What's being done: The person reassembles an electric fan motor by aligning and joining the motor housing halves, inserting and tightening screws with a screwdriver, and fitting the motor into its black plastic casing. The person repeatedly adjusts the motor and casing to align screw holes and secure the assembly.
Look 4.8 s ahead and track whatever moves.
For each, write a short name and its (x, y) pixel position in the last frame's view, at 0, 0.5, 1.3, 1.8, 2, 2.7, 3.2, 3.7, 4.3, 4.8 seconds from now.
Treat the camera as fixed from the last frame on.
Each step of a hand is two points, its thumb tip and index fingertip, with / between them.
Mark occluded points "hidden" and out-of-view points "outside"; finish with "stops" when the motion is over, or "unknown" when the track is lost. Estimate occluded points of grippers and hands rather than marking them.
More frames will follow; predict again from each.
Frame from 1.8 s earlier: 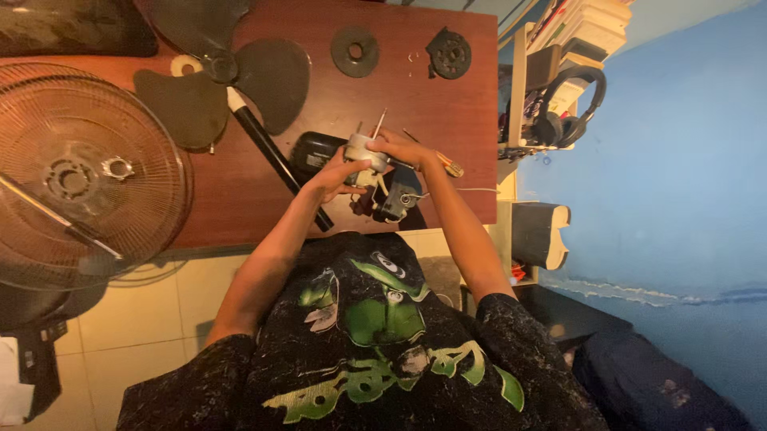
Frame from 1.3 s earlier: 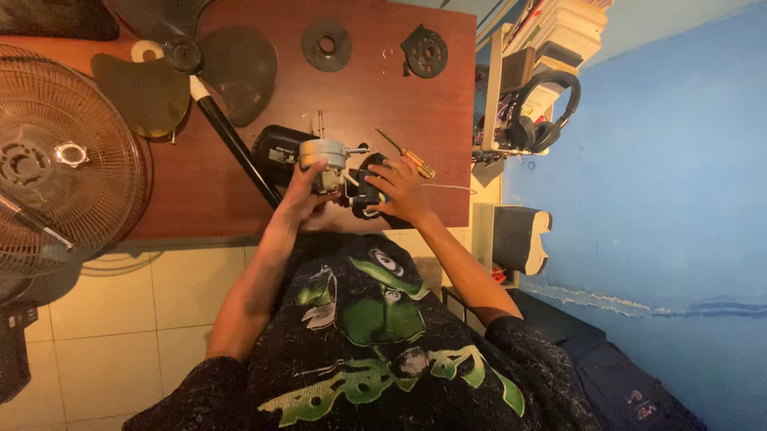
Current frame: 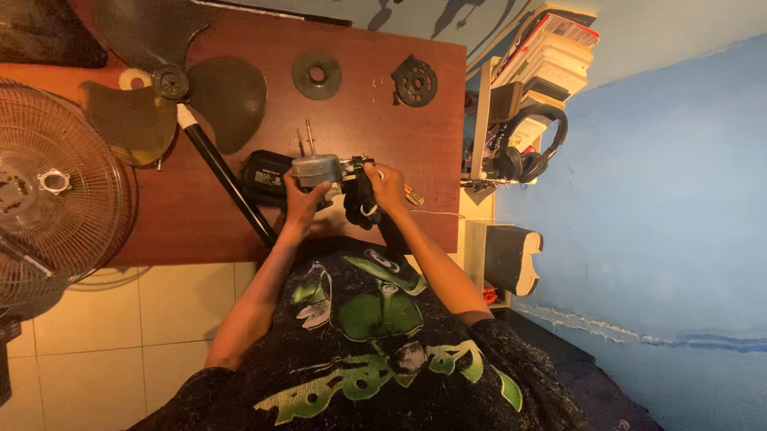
silver fan motor: (316, 172) (310, 170) (316, 168) (317, 165) (319, 165) (323, 167) (329, 172) stops
black plastic fan neck housing: (362, 194) (370, 190) (370, 190) (373, 200) (371, 202) (387, 194) stops
orange-handled screwdriver: (411, 194) (416, 191) (425, 186) (387, 170) (384, 211) (404, 182) (412, 192) stops
left hand: (326, 184)/(300, 168) (320, 178)/(295, 162) (323, 177)/(305, 161) (324, 174)/(304, 155) (320, 171)/(310, 158) (320, 174)/(321, 163) (324, 180)/(322, 166) (324, 181)/(326, 169) stops
right hand: (367, 165)/(373, 179) (396, 160)/(398, 160) (417, 179)/(417, 175) (371, 188)/(374, 175) (373, 209)/(381, 207) (412, 211)/(414, 191) (429, 204)/(427, 187) stops

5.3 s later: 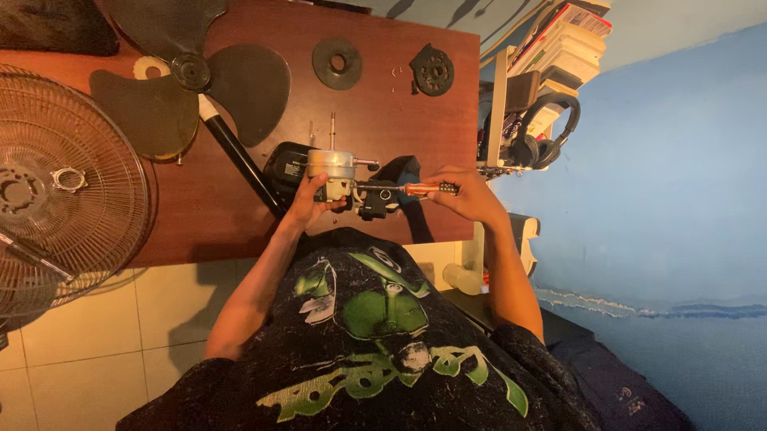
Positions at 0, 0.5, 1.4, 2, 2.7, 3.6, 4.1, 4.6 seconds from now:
right hand: (430, 195)/(426, 182) (429, 196)/(425, 184) (420, 209)/(415, 191) (415, 196)/(411, 195) (424, 209)/(413, 192) (429, 202)/(421, 194) (425, 203)/(416, 194) (424, 203)/(414, 195)

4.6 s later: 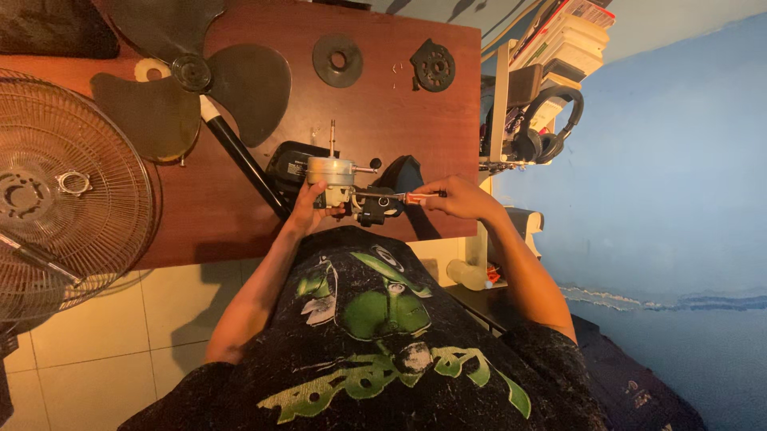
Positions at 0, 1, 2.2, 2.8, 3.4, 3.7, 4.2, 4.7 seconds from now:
orange-handled screwdriver: (406, 198) (405, 196) (404, 195) (364, 188) (360, 181) (423, 129) (428, 148) (417, 153)
right hand: (425, 202)/(415, 195) (415, 203)/(420, 195) (415, 204)/(415, 193) (369, 198)/(372, 190) (366, 191)/(371, 188) (415, 142)/(421, 145) (425, 160)/(433, 155) (428, 153)/(439, 142)

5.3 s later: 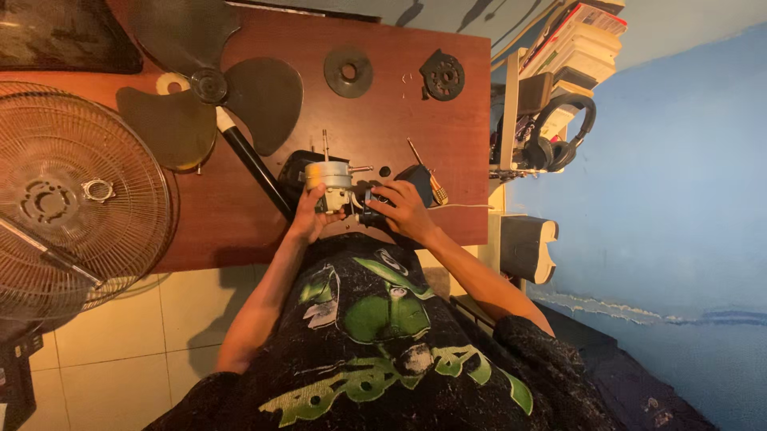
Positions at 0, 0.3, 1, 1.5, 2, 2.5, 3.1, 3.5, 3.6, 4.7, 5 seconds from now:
black plastic fan neck housing: (389, 200) (389, 199) (406, 193) (405, 198) (404, 199) (401, 200) (386, 201) stops
left hand: (322, 185)/(327, 179) (324, 184)/(328, 179) (334, 187)/(328, 176) (336, 189)/(329, 178) (335, 190)/(329, 179) (336, 191)/(328, 179) (312, 186)/(314, 179) (313, 182)/(321, 176) (315, 182)/(323, 176) (327, 198)/(317, 175) (330, 202)/(316, 173)
right hand: (384, 208)/(368, 202) (390, 204)/(374, 201) (360, 192)/(363, 183) (360, 202)/(365, 197) (359, 204)/(364, 202) (359, 203)/(364, 199) (367, 193)/(371, 183) (370, 225)/(383, 193) (375, 214)/(382, 192) (394, 193)/(390, 171) (394, 196)/(390, 174)

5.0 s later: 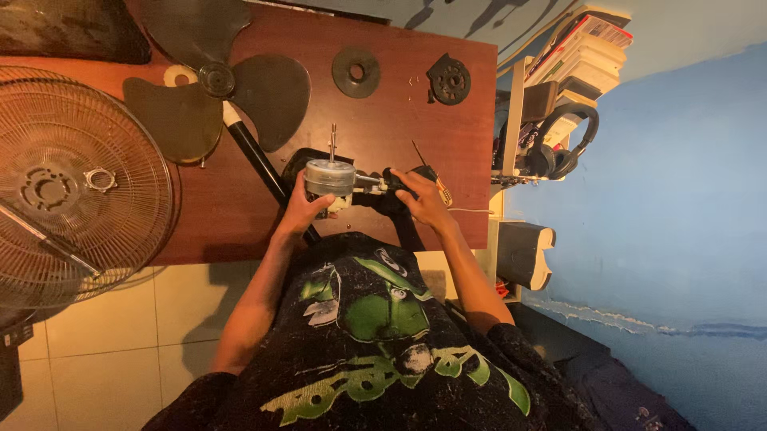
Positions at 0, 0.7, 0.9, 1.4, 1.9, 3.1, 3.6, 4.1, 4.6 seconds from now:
silver fan motor: (330, 180) (334, 185) (332, 186) (332, 188) (343, 193) (338, 180) (336, 178) (334, 181) (344, 187)
left hand: (331, 196)/(318, 167) (344, 216)/(314, 167) (340, 212)/(311, 167) (340, 214)/(312, 171) (349, 211)/(327, 171) (326, 181)/(336, 178) (323, 179)/(342, 180) (323, 184)/(340, 180) (337, 193)/(332, 181)
right hand: (396, 192)/(393, 169) (397, 198)/(397, 173) (397, 201)/(394, 176) (394, 202)/(394, 179) (391, 208)/(388, 185) (369, 195)/(365, 200) (366, 198)/(365, 197) (380, 200)/(383, 204) (383, 193)/(385, 162)

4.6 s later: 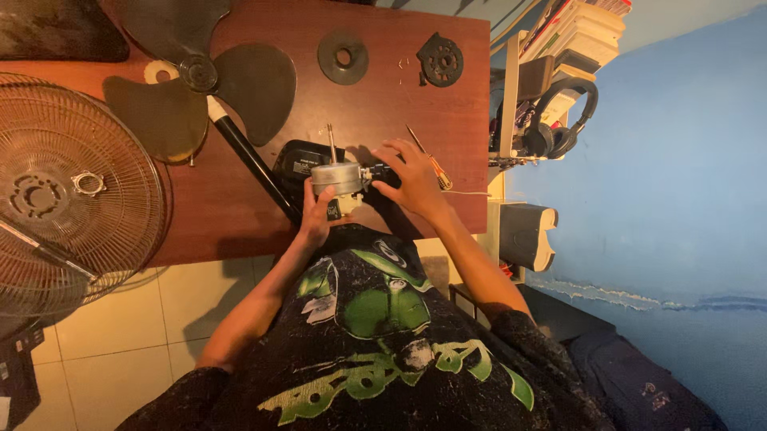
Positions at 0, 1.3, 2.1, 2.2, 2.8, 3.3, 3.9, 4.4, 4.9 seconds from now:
silver fan motor: (337, 181) (348, 191) (332, 157) (329, 157) (321, 156) (324, 167) stops
black plastic fan neck housing: (386, 176) (395, 202) (376, 184) (370, 188) (358, 188) (364, 198) stops
left hand: (329, 187)/(324, 175) (325, 172)/(350, 205) (347, 185)/(311, 142) (343, 177)/(309, 137) (327, 163)/(315, 142) (326, 171)/(322, 156) (321, 169)/(317, 153) (323, 172)/(314, 149) (328, 171)/(323, 152)
right hand: (376, 185)/(377, 153) (374, 186)/(365, 185) (374, 156)/(364, 175) (372, 159)/(360, 175) (366, 159)/(348, 172) (344, 172)/(342, 170) (345, 173)/(344, 163) (336, 174)/(335, 159) (336, 174)/(342, 160)

